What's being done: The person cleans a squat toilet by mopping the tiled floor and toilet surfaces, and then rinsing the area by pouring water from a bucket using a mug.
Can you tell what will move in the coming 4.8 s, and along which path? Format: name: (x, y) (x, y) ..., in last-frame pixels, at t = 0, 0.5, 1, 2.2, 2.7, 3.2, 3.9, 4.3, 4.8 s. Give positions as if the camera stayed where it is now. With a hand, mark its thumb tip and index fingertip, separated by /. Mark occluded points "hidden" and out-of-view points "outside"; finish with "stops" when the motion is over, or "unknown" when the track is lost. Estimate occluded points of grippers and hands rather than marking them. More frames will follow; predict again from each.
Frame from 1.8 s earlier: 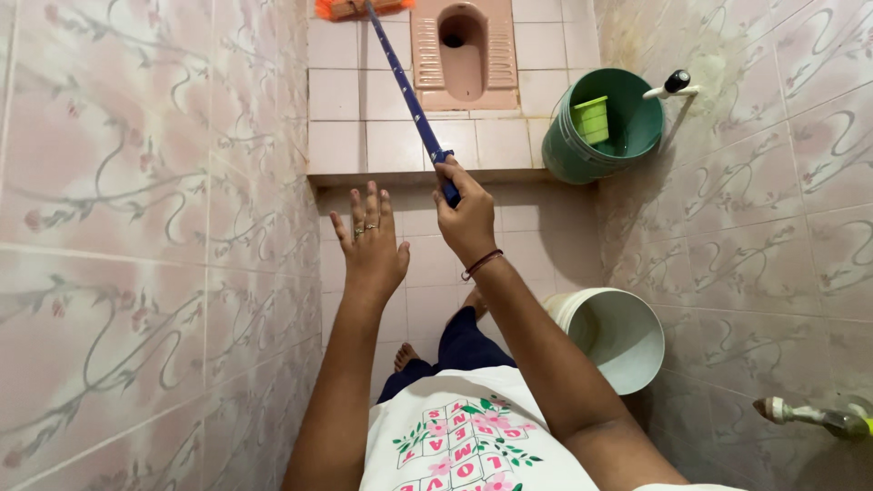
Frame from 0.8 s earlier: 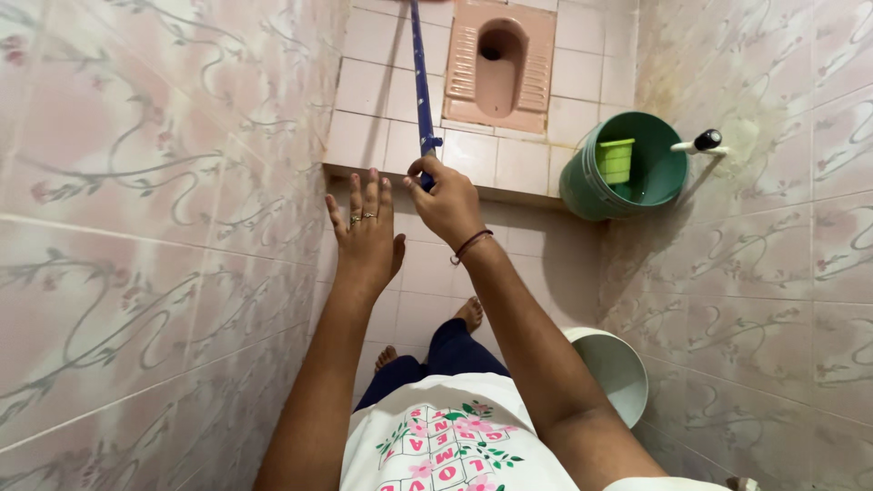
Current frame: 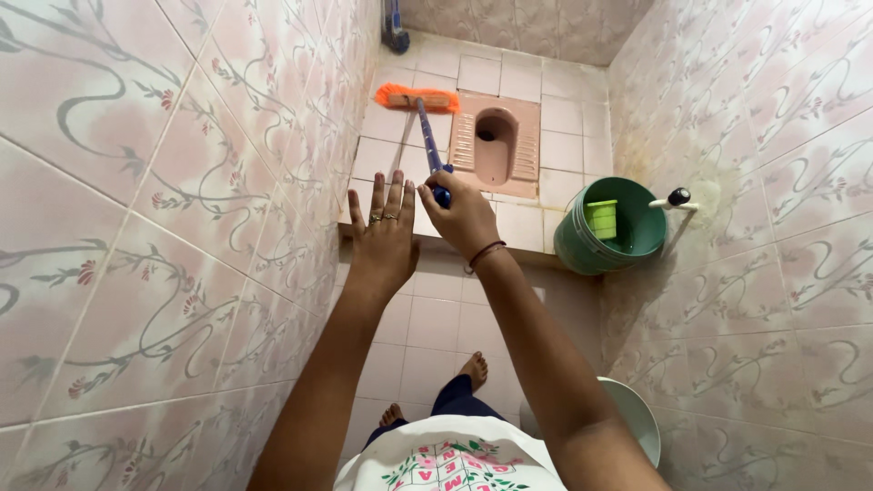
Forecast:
blue-handled mop with orange head: (428, 136) (435, 153) (443, 140) (430, 120) (424, 123) (422, 124) (402, 162) (397, 163) (390, 195)
left hand: (410, 239)/(407, 185) (412, 240)/(404, 182) (418, 248)/(407, 190) (402, 236)/(390, 179) (394, 232)/(384, 175) (394, 235)/(381, 178) (398, 221)/(391, 176) (374, 239)/(347, 147) (411, 257)/(408, 256)
right hand: (420, 189)/(429, 188) (415, 195)/(434, 201) (442, 198)/(447, 200) (418, 203)/(429, 192) (411, 207)/(422, 192) (411, 211)/(422, 196) (377, 220)/(367, 193) (379, 205)/(370, 177) (401, 242)/(392, 202)

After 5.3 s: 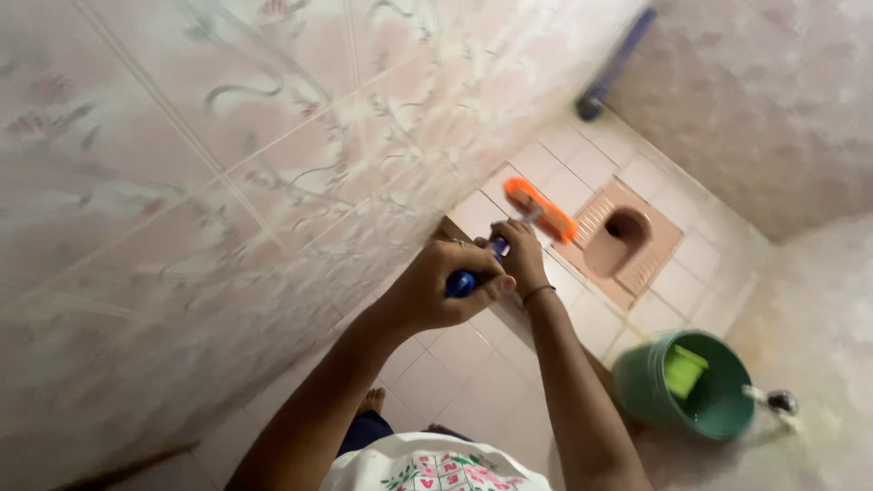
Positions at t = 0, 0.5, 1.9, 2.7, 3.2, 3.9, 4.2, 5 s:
blue-handled mop with orange head: (501, 247) (360, 369) outside outside outside outside outside outside
left hand: (507, 286)/(498, 286) (183, 450)/(183, 450) outside outside outside outside outside outside
right hand: (485, 247)/(492, 233) (338, 331)/(354, 330) outside (218, 429)/(222, 417) outside (175, 476)/(206, 475) (190, 445)/(215, 439) outside

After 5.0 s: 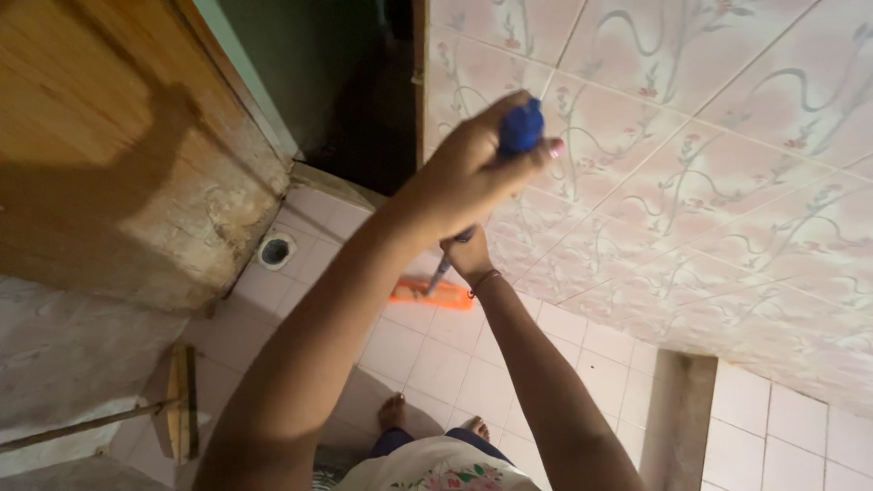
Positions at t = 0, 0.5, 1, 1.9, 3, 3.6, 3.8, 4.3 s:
blue-handled mop with orange head: (449, 255) (581, 260) (532, 275) (462, 286) (593, 294) (617, 309) (643, 331) (782, 373)
left hand: (562, 157)/(535, 161) (669, 148)/(645, 153) (670, 186)/(638, 185) (614, 187)/(577, 193) (809, 297)/(770, 271) (831, 275)/(775, 260) outside/(849, 280) outside
right hand: (440, 235)/(437, 234) (552, 252)/(556, 268) (494, 260)/(501, 279) (443, 260)/(446, 244) (556, 261)/(549, 240) (547, 271)/(548, 241) (605, 279)/(617, 251) (778, 312)/(806, 307)

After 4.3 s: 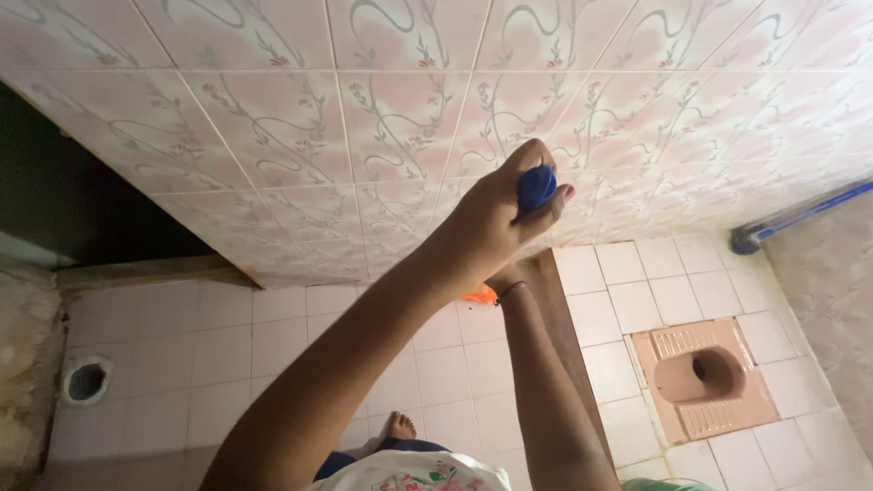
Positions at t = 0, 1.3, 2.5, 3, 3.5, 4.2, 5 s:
blue-handled mop with orange head: (498, 259) (267, 277) outside outside outside outside outside
left hand: (574, 199)/(541, 193) (184, 198)/(149, 183) outside outside outside outside outside
right hand: (502, 206)/(522, 191) (273, 288)/(263, 250) outside outside outside outside outside

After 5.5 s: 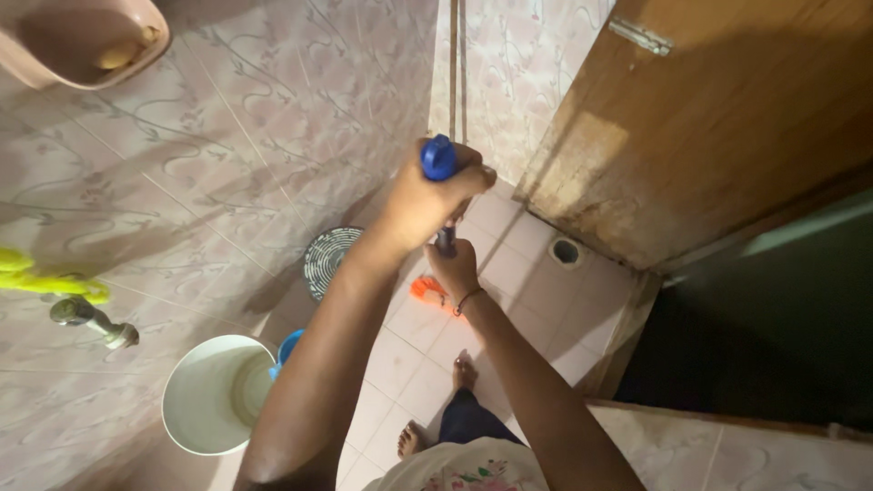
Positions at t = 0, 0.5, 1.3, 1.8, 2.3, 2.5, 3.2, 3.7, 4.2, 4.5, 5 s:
blue-handled mop with orange head: (445, 248) (445, 209) (449, 151) (446, 154) (467, 150) (469, 157) (471, 193) (489, 177) (496, 192) (505, 189) (536, 185)
left hand: (488, 176)/(480, 192) (491, 152)/(469, 171) (487, 133)/(475, 144) (496, 48)/(490, 60) (516, 19)/(504, 47) (524, 30)/(512, 54) (535, 79)/(517, 104) (542, 80)/(524, 97) (561, 78)/(542, 97) (580, 55)/(566, 69) (624, 53)/(605, 77)
right hand: (428, 247)/(433, 260) (438, 198)/(432, 197) (450, 146)/(434, 152) (420, 172)/(424, 176) (434, 169)/(445, 182) (437, 173)/(446, 184) (440, 197)/(441, 190) (462, 158)/(458, 143) (463, 160)/(460, 156) (473, 149)/(473, 146) (493, 160)/(501, 164)

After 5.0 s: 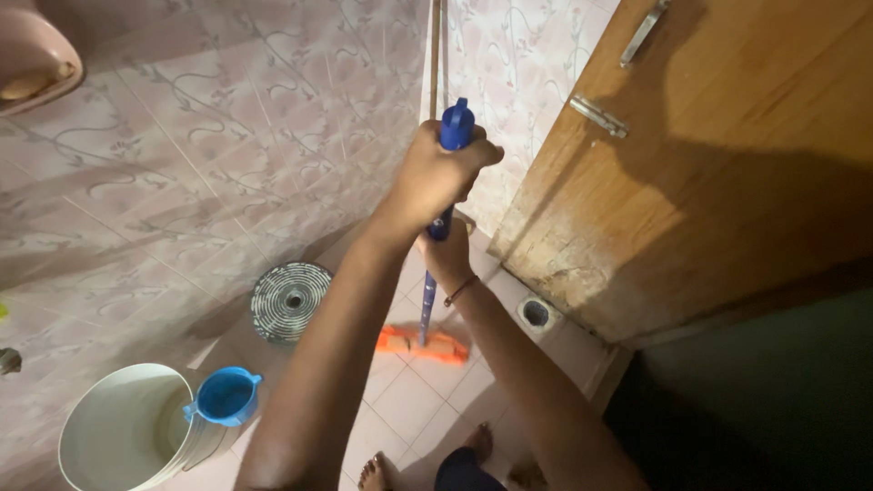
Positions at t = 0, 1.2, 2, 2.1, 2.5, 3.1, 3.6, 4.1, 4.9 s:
blue-handled mop with orange head: (434, 262) (528, 263) (433, 271) (424, 272) (364, 308) (321, 340) (329, 298) (373, 294) (322, 344)
left hand: (496, 148)/(480, 169) (565, 237)/(535, 247) (501, 163)/(485, 185) (486, 153)/(468, 178) (413, 156)/(396, 183) (358, 173)/(345, 194) (327, 160)/(328, 193) (386, 160)/(376, 190) (359, 180)/(351, 199)
right hand: (414, 224)/(422, 229) (500, 247)/(507, 257) (407, 245)/(409, 224) (392, 247)/(396, 235) (338, 269)/(336, 244) (291, 307)/(293, 289) (305, 293)/(317, 307) (350, 272)/(353, 274) (294, 301)/(297, 284)

